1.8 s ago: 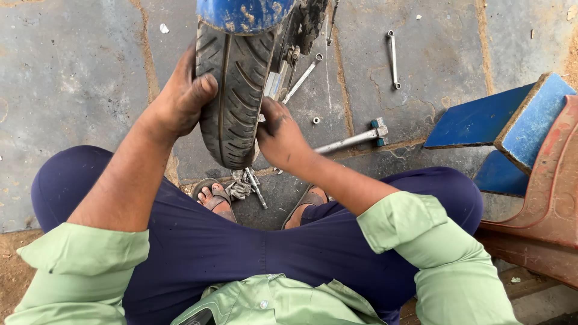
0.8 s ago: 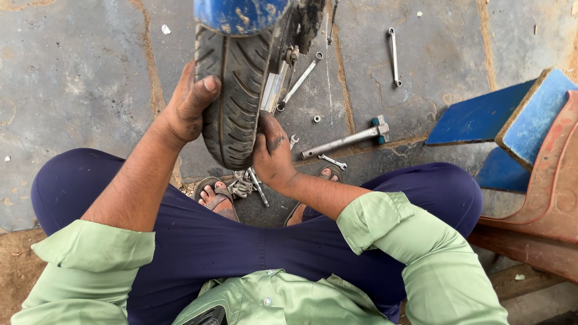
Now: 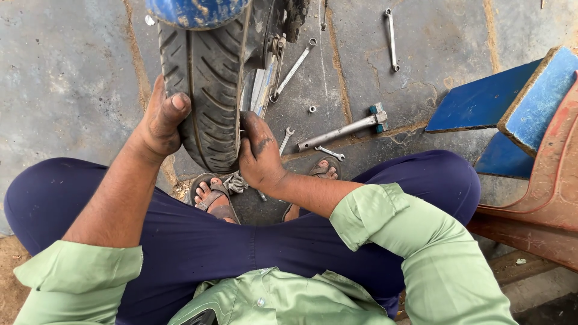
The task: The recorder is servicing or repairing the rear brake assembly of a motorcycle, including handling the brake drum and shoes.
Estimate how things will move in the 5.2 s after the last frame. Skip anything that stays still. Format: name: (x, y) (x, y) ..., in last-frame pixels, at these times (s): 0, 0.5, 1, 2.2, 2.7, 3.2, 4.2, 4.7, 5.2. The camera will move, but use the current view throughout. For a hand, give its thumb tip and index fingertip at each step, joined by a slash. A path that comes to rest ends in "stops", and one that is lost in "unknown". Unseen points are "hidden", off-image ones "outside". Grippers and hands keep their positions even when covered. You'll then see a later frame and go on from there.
motorcycle wheel with black tyre: (210, 95) (207, 89) (206, 89) (205, 89) (204, 89) (205, 87) (195, 71) (168, 62) (167, 50)
round black brake plate with shoes: (269, 34) (269, 34) (269, 34) (269, 34) (269, 34) (269, 34) (247, 4) (237, 16) (218, 14)
left hand: (179, 102)/(213, 58) (177, 107)/(208, 66) (178, 106)/(202, 60) (179, 109)/(201, 58) (178, 105)/(199, 58) (177, 109)/(205, 69) (138, 92)/(177, 49) (63, 78)/(125, 64) (31, 50)/(39, 12)

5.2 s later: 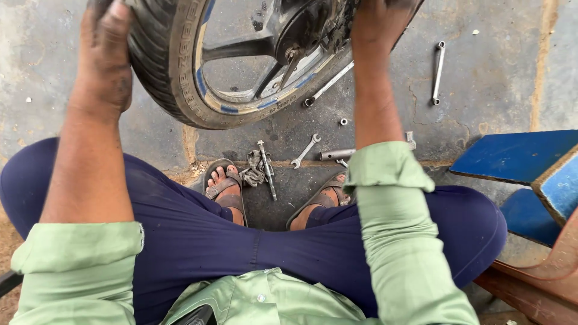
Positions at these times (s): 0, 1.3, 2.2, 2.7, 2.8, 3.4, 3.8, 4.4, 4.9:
motorcycle wheel with black tyre: (239, 47) (245, 50) (244, 48) (244, 47) (241, 45) (241, 44) (245, 58) (234, 48) (236, 53)
round black brake plate with shoes: (303, 29) (303, 29) (308, 34) (310, 35) (310, 33) (310, 35) (310, 43) (303, 45) (308, 57)
left hand: (126, 22)/outside (194, 51)/outside unknown
right hand: outside (288, 45)/(295, 41) (297, 48)/(299, 49) (304, 46)/(314, 52) (297, 57)/(310, 58) (304, 56)/(307, 52) (304, 63)/(304, 60) (307, 49)/(321, 54) (312, 81)/(313, 86)

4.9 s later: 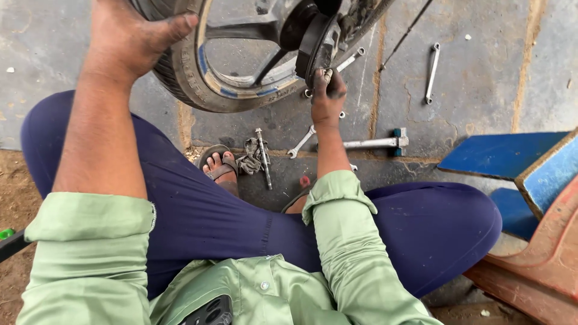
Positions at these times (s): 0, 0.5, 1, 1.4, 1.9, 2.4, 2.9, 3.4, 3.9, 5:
motorcycle wheel with black tyre: (256, 36) (255, 41) (255, 46) (255, 46) (255, 45) (233, 68) stops
round black brake plate with shoes: (319, 47) (360, 71) (364, 66) (365, 72) (359, 87) (341, 85) (348, 93) (338, 93) stops
right hand: (320, 71)/(319, 77) (365, 86)/(360, 99) (387, 86)/(360, 87) (390, 94)/(362, 94) (366, 100)/(344, 100) (347, 102)/(324, 91) (343, 103)/(322, 90) (361, 128)/(350, 128) (329, 129)/(330, 98) (320, 138)/(331, 96)

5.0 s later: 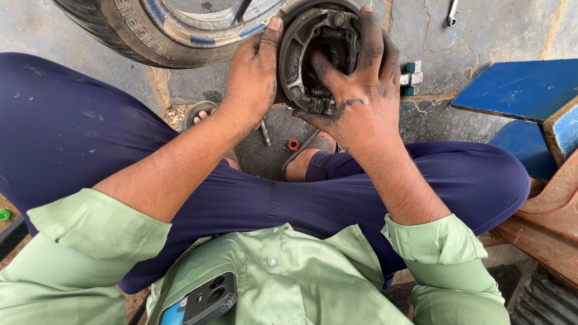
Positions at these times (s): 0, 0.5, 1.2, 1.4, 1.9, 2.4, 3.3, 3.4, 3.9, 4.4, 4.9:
round black brake plate with shoes: (322, 56) (320, 56) (320, 55) (319, 57) (319, 58) (321, 56) (322, 56) (322, 56) (317, 56) (325, 59) (337, 57)
left hand: (275, 23)/(296, 48) (271, 23)/(293, 46) (270, 23)/(292, 48) (272, 26)/(292, 49) (273, 27)/(292, 51) (272, 25)/(289, 51) (273, 27)/(289, 49) (272, 28)/(289, 48) (267, 24)/(283, 51) (269, 28)/(279, 49) (280, 25)/(290, 45)
right hand: (305, 113)/(315, 60) (305, 112)/(315, 57) (306, 116)/(326, 59) (304, 113)/(314, 62) (302, 114)/(308, 71) (319, 96)/(336, 57) (307, 101)/(325, 51) (308, 102)/(324, 52) (363, 57)/(379, 50) (311, 143)/(308, 132) (275, 143)/(272, 121)

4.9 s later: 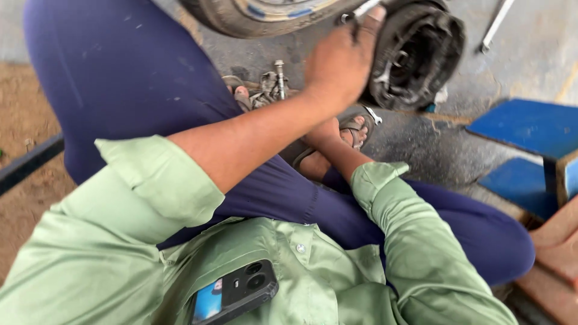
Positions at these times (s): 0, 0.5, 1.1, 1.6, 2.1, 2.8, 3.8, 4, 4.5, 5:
round black brake plate with shoes: (415, 56) (404, 46) (404, 46) (396, 52) (397, 54) stops
small red ring gear: hidden hidden hidden (320, 158) (407, 60) (387, 57) (387, 56) (386, 57) (380, 59) (382, 58)
left hand: (375, 9)/(364, 33) (371, 11)/(364, 43) (370, 9)/(364, 36) (356, 4)/(351, 41) (356, 6)/(351, 40) (357, 8)/(354, 41) (355, 13)/(351, 49) (356, 14)/(351, 51) (352, 13)/(353, 45) (354, 14)/(353, 44)
right hand: (300, 130)/(301, 108) (291, 124)/(295, 106) (295, 123)/(291, 106) (327, 176)/(320, 152) (393, 69)/(421, 63) (384, 73)/(406, 56) (385, 72)/(406, 51) (387, 70)/(402, 54) (421, 87)/(399, 65) (394, 83)/(404, 65)

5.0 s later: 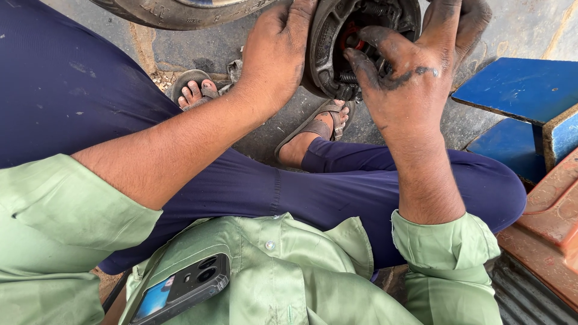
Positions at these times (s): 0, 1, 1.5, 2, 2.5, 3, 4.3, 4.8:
small red ring gear: (353, 40) (349, 43) (352, 41) (352, 39) (352, 34) (350, 34) (351, 25) (353, 34)
right hand: (364, 68)/(373, 48) (395, 70)/(357, 41) (380, 73)/(368, 38) (377, 75)/(377, 54) (336, 78)/(347, 52) (338, 85)/(349, 51) (329, 69)/(348, 35) (339, 74)/(374, 24)

